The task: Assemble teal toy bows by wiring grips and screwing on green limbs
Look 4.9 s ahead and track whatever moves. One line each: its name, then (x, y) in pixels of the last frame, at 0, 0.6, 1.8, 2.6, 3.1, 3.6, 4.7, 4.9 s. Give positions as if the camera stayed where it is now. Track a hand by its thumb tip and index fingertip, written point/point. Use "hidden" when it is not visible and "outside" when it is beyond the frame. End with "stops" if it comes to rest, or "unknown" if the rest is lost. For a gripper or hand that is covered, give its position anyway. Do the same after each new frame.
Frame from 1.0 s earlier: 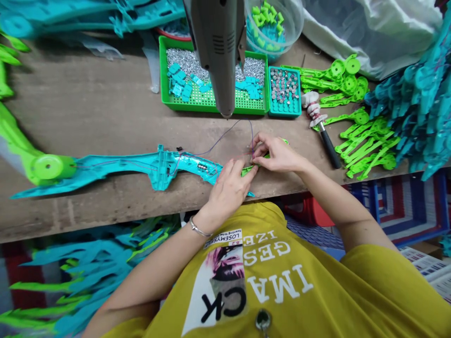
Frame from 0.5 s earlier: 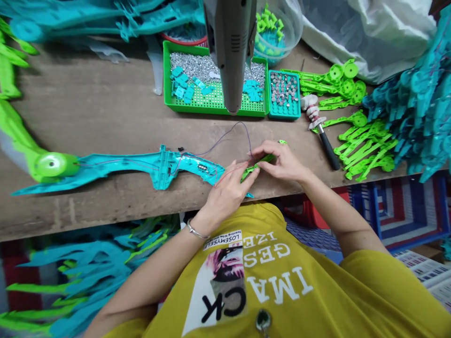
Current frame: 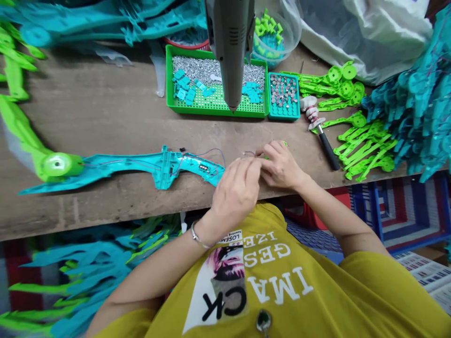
left hand: (256, 178)/(260, 166) (252, 172)/(255, 166) (249, 177)/(257, 176) (250, 178)/(252, 180) stops
right hand: (257, 167)/(251, 164) (262, 169)/(260, 170) (274, 158)/(271, 159) (277, 157)/(276, 159) (273, 165)/(270, 172) (277, 159)/(275, 161) (278, 155)/(273, 157) (278, 154)/(275, 156)

